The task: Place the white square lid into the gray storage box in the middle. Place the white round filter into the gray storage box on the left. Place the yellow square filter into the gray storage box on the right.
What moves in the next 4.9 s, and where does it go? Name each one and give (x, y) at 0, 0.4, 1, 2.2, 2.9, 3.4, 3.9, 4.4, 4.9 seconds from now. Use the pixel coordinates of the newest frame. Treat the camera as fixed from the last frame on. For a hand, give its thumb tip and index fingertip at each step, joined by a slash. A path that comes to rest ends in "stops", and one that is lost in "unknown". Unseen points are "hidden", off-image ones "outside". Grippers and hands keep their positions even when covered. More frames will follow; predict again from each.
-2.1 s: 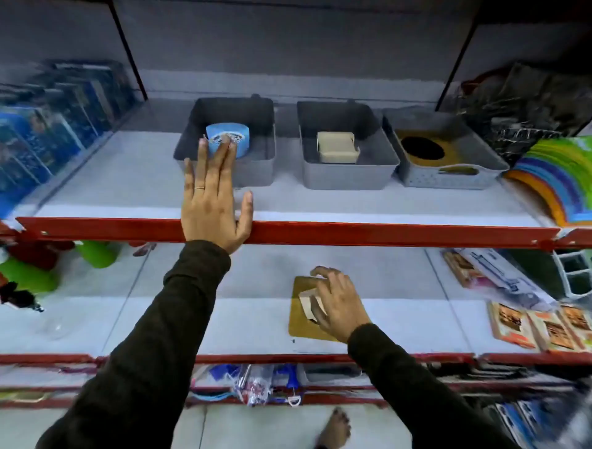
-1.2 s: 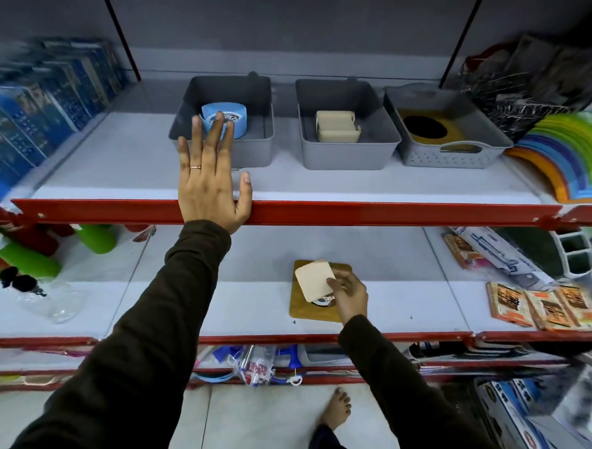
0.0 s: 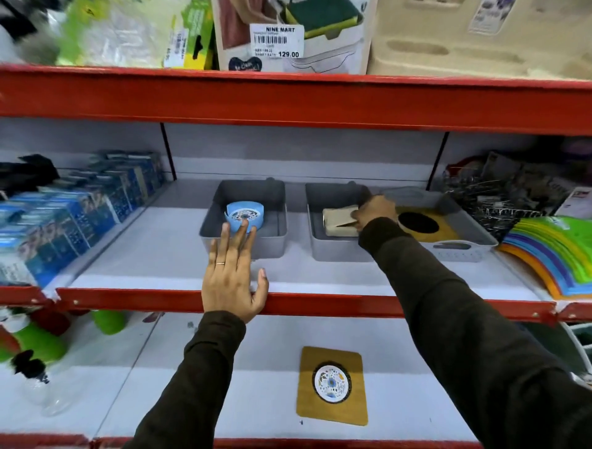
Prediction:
white round patterned filter: (331, 382) (331, 382) (331, 381) (329, 271) (244, 212) stops
yellow square mesh filter: (331, 385) (331, 385) (331, 385) (331, 385) (331, 385) (331, 385) (333, 384) (336, 397) (357, 318)
left hand: (259, 267)/(242, 228) (259, 266)/(244, 227) (258, 265)/(246, 227) (260, 267)/(239, 226) (259, 269)/(240, 228) (290, 328)/(301, 298) (303, 393)/(296, 385) (296, 425)/(299, 411) (294, 357)/(294, 335)
right hand: (355, 211)/(366, 210) (363, 235)/(362, 238) (326, 393)/(352, 379) (348, 288)/(354, 276) (260, 209)/(260, 208) (339, 318)/(330, 314) (363, 405)/(365, 394) (383, 438)/(378, 406) (423, 380)/(424, 336)

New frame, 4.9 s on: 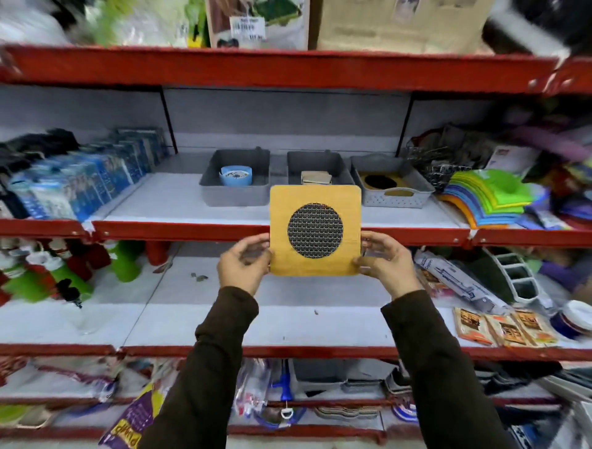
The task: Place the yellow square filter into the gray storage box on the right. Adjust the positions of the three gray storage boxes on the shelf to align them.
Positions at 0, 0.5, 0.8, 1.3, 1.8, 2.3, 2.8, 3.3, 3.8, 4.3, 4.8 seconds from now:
yellow square mesh filter: (314, 231) (331, 204) (382, 168) (388, 177) (385, 182) stops
left hand: (269, 253)/(268, 239) (284, 222)/(283, 210) (340, 176)/(341, 167) (366, 169)/(365, 167) (367, 167)/(371, 163) (292, 153)/(289, 144) (229, 176)/(227, 172) (225, 158)/(234, 171) (268, 155)/(273, 148) (313, 183)/(311, 181) (313, 167)/(312, 173)
right hand: (356, 264)/(358, 237) (372, 236)/(374, 210) (424, 182)/(428, 169) (423, 171)/(419, 173) (407, 173)/(406, 175) (325, 153)/(325, 142) (245, 177)/(241, 173) (242, 160)/(237, 162) (302, 150)/(294, 141) (323, 183)/(318, 180) (324, 171)/(319, 171)

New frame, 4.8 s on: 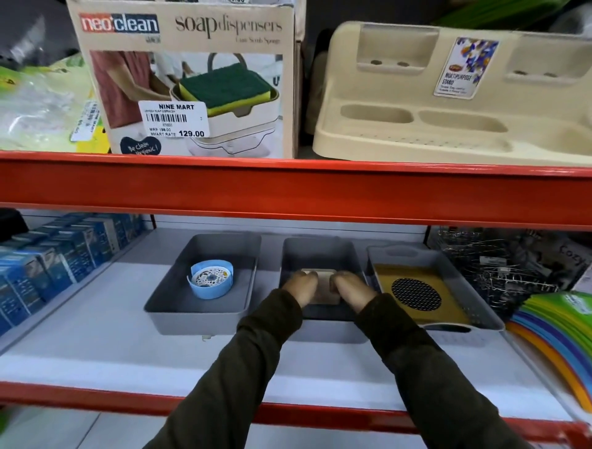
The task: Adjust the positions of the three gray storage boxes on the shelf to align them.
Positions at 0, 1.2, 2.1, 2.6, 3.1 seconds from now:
white square lid: (321, 285) (335, 309) stops
yellow square mesh filter: (416, 294) (426, 290) (439, 343) stops
gray storage box with blue holder: (205, 283) (205, 283) (205, 283) (205, 283) (221, 320)
gray storage box with beige holder: (324, 289) (324, 289) (332, 308) (338, 340) (335, 348)
gray perforated storage box: (430, 293) (430, 293) (440, 318) (470, 375) (470, 385)
left hand: (315, 276)/(314, 279) (427, 312)/(410, 304) (382, 357)/(379, 346) (341, 376)/(338, 330) (233, 418)/(248, 372)
right hand: (330, 281)/(323, 283) (431, 316)/(420, 298) (424, 359)/(402, 342) (427, 400)/(400, 362) (334, 421)/(311, 393)

